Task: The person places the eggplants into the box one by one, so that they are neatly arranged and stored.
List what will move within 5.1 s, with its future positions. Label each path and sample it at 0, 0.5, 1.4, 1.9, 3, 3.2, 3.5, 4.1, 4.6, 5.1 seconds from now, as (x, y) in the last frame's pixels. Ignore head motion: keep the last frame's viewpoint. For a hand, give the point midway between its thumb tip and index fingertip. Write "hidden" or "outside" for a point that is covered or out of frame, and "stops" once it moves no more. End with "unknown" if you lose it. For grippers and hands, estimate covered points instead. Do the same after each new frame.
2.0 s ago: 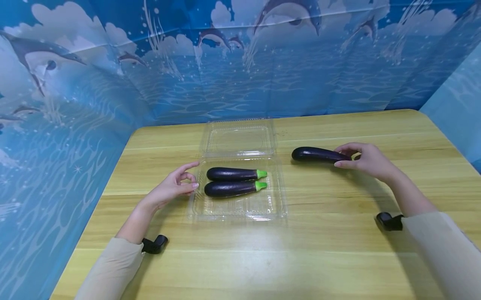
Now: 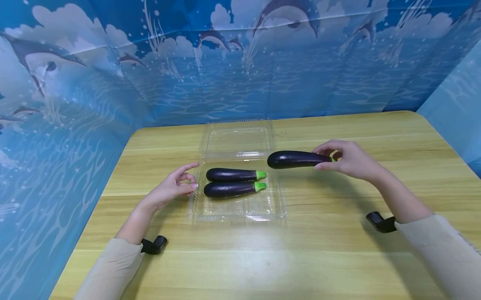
purple eggplant with green stem: (300, 159) (290, 162) (264, 174) (250, 182) (232, 197) (233, 199) (232, 200) (232, 200) (234, 202) (237, 203)
right hand: (321, 160) (312, 163) (283, 175) (269, 182) (249, 196) (248, 198) (248, 199) (249, 200) (250, 200) (256, 181)

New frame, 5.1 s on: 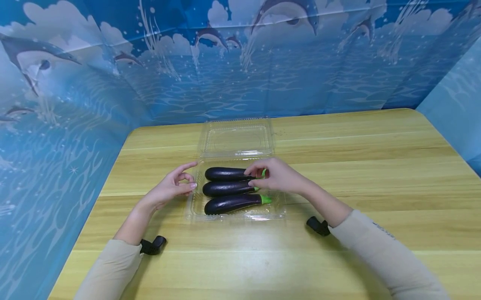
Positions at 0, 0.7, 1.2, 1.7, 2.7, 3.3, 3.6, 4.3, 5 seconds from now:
hinged lid of clear plastic box: (237, 137) (237, 137) (237, 137) (237, 137) (236, 124) (235, 119) (235, 119) (234, 126) (232, 154)
right hand: (255, 181) (279, 145) (285, 146) (283, 150) (283, 147) (283, 149) (284, 150) (284, 152) (287, 157)

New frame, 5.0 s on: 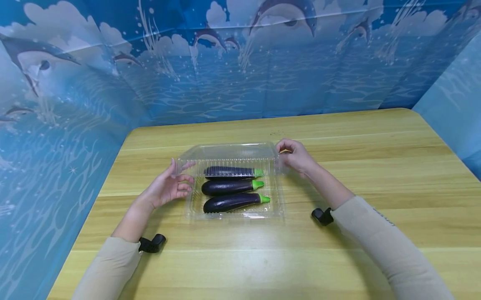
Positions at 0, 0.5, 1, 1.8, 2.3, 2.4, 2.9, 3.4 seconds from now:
hinged lid of clear plastic box: (231, 154) (232, 166) (234, 172) (234, 179) stops
left hand: (192, 161) (197, 166) (197, 170) (198, 172) (197, 175) (197, 175) (196, 188) (198, 189)
right hand: (285, 157) (285, 159) (284, 153) (286, 168) (287, 185) stops

